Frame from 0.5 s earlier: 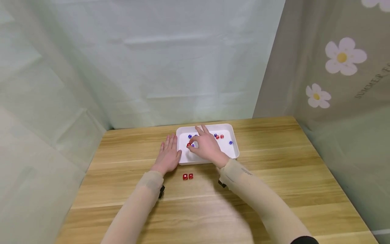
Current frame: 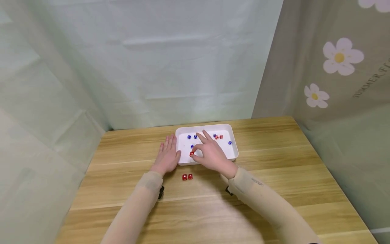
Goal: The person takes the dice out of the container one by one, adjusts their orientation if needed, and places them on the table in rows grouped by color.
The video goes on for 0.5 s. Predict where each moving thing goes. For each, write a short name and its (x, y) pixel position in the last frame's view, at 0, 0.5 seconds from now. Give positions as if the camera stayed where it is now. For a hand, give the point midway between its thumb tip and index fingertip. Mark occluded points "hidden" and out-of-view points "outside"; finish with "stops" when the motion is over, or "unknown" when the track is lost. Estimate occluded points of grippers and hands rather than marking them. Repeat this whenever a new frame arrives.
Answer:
large red die: (192, 154) (195, 162)
right hand: (186, 155) (190, 163)

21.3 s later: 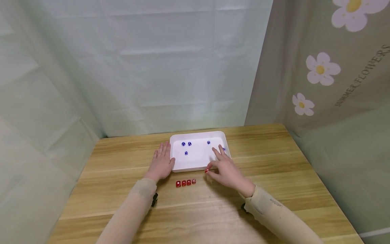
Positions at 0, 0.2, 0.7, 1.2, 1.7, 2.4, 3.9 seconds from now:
small red die: (207, 171) (207, 171) (205, 175) (204, 180) (203, 180) (199, 180) (198, 180)
right hand: (201, 173) (201, 174) (200, 177) (198, 182) (197, 183) (193, 182) (193, 182)

